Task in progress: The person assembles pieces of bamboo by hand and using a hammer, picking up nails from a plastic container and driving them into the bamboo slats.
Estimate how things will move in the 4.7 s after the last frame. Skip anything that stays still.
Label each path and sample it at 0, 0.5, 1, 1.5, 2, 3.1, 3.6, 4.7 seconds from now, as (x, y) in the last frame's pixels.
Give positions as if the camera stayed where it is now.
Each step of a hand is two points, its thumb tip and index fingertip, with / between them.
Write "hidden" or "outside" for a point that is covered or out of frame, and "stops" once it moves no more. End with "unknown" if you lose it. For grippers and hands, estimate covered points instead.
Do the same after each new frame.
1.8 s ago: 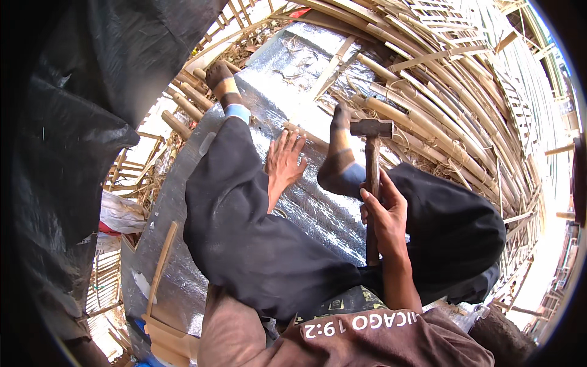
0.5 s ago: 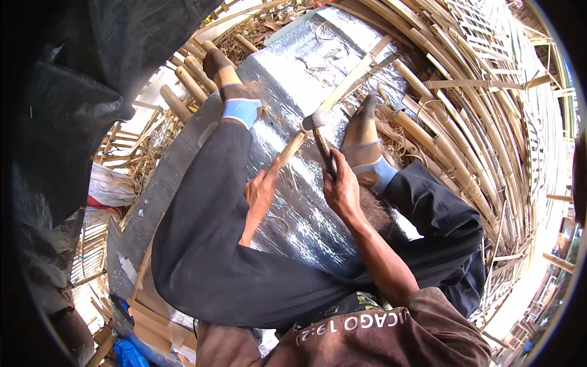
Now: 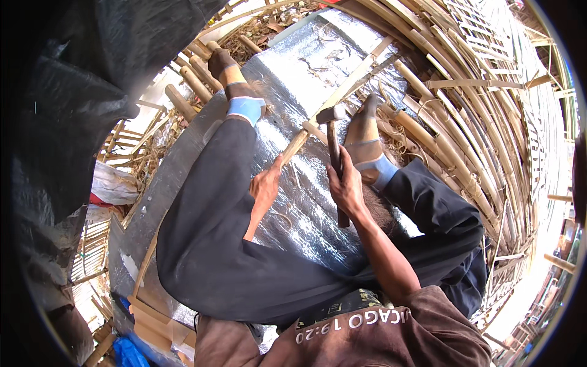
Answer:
hammer with wooden handle: (334, 151) (364, 171) (323, 205) (320, 222) stops
narrow bamboo slat: (283, 159) (285, 166) (271, 170) (277, 168) (274, 169) (272, 171) (276, 167) hidden
left hand: (278, 174)/(280, 154) (256, 204)/(250, 187) (253, 114)/(250, 102) (262, 89)/(259, 79) (260, 89)/(257, 80) (256, 101)/(253, 90) (248, 131)/(245, 119) (327, 134)/(327, 127)
right hand: (329, 168)/(340, 146) (349, 200)/(359, 176) (332, 221)/(334, 207) (335, 125)/(333, 121) (328, 124)/(330, 124) (315, 140)/(317, 137) (318, 134)/(323, 133) (324, 140)/(328, 135)

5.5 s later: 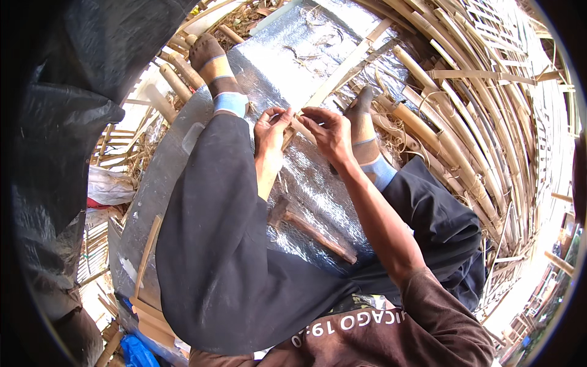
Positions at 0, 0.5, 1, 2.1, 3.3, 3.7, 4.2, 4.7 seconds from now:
hammer with wooden handle: (308, 228) (308, 228) (308, 228) (310, 222) (328, 211) (329, 212) (323, 157) (325, 147)
left hand: (290, 111)/(283, 111) (295, 130)/(292, 111) (295, 125)/(277, 99) (293, 124)/(292, 117) stops
right hand: (302, 119)/(304, 114) (304, 122)/(303, 119) (300, 124)/(301, 119) (330, 246)/(334, 233) (336, 242)/(342, 234) (332, 243)/(338, 239) (316, 176)/(325, 184) (320, 166)/(326, 172)

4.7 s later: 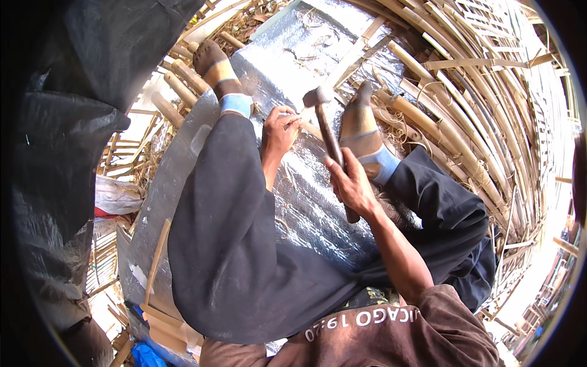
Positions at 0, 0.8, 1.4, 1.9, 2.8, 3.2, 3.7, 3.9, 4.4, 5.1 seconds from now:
hammer with wooden handle: (330, 139) (326, 144) (331, 139) (328, 148) (327, 142) (336, 133) (335, 127) (326, 146) (336, 131) (345, 159)
narrow bamboo slat: hidden hidden (284, 175) (290, 181) (293, 189) (296, 188) (295, 188) (296, 187) (299, 190) (293, 173)
left hand: (299, 121)/(298, 117) (300, 123)/(298, 117) (300, 123)/(297, 117) (301, 123)/(298, 117) (299, 122)/(297, 117) (299, 123)/(296, 118) (297, 123)/(294, 117) (301, 122)/(298, 117) (301, 123)/(298, 117) (299, 188)/(289, 172)
right hand: (327, 159)/(332, 165) (324, 161)/(331, 167) (327, 158)/(334, 168) (326, 159)/(332, 168) (326, 156)/(333, 166) (330, 148)/(335, 160) (330, 148)/(333, 162) (325, 155)/(331, 170) (333, 149)/(336, 164) (344, 174)/(346, 189)

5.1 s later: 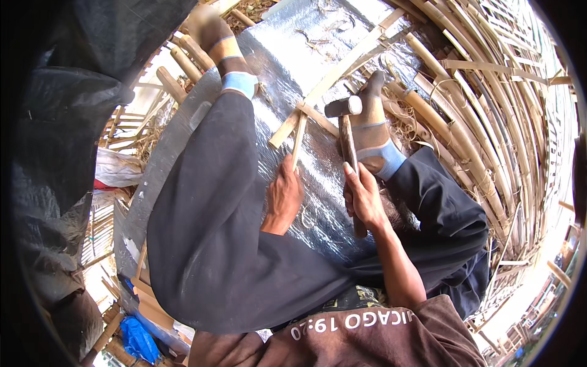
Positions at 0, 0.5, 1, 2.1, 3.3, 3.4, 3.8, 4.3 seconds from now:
hammer with wooden handle: (349, 150) (343, 157) (343, 159) (332, 131) (331, 130) (339, 125) (332, 129) (343, 125)
narrow bamboo slat: (294, 158) (279, 155) (273, 144) (276, 143) stops
left hand: (299, 174)/(289, 157) (274, 171)/(277, 149) (259, 160)/(265, 138) (262, 151)/(266, 129) (260, 150)/(262, 130) (267, 149)/(269, 129) (265, 151)/(268, 131) (265, 152)/(266, 133)
right hand: (346, 165)/(347, 180) (344, 173)/(344, 186) (342, 177)/(341, 188) (333, 148)/(344, 148) (334, 144)/(345, 145) (342, 140)/(352, 142) (335, 143)/(347, 147) (343, 137)/(346, 151)

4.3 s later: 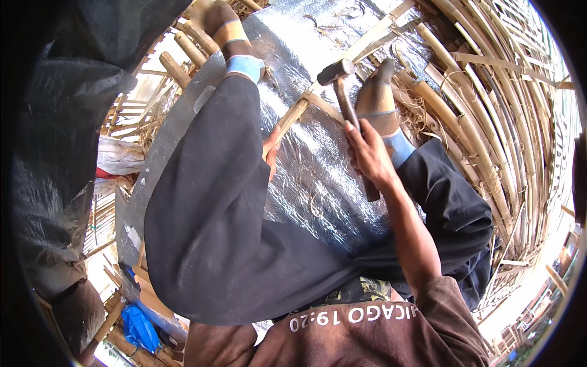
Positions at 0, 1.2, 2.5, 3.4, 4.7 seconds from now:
hammer with wooden handle: (348, 112) (369, 116) (326, 185) (334, 187) (334, 187)
long wide bamboo slat: (349, 55) (337, 65) (364, 36) (346, 55) (345, 54)
left hand: (266, 140)/(267, 120) (268, 137)/(268, 119) (331, 85)/(323, 79) (267, 141)/(269, 130) (276, 140)/(276, 131)
right hand: (347, 124)/(350, 139) (363, 130)/(367, 139) (341, 208)/(349, 195) (321, 148)/(324, 130) (324, 107)/(324, 106)

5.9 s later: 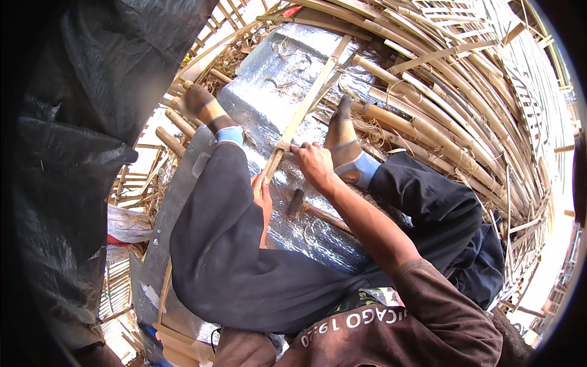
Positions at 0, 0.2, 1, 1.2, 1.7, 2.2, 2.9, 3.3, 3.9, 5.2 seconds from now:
hammer with wooden handle: (321, 215) (321, 215) (320, 216) (320, 216) (320, 216) (321, 216) (318, 215) (320, 203) (302, 166) (317, 165)
narrow bamboo slat: (267, 175) (277, 160) (272, 171) (271, 170) (271, 170) (271, 171) (272, 168) (271, 181) (275, 173) (276, 184)
left hand: (266, 182)/(265, 173) (272, 165)/(270, 152) (280, 144)/(279, 141) (281, 144)/(278, 139) (280, 144)/(276, 138) (279, 144)/(276, 138) (281, 145)/(279, 140) (284, 146)/(281, 140) stops
right hand: (299, 153)/(295, 148) (299, 152)/(294, 149) (341, 230)/(338, 218) (342, 235)/(343, 220) (341, 234)/(343, 220) (340, 233)/(343, 218) (338, 235)/(341, 224) (323, 225)/(334, 223) (301, 180)/(311, 176) (324, 175)/(317, 182)

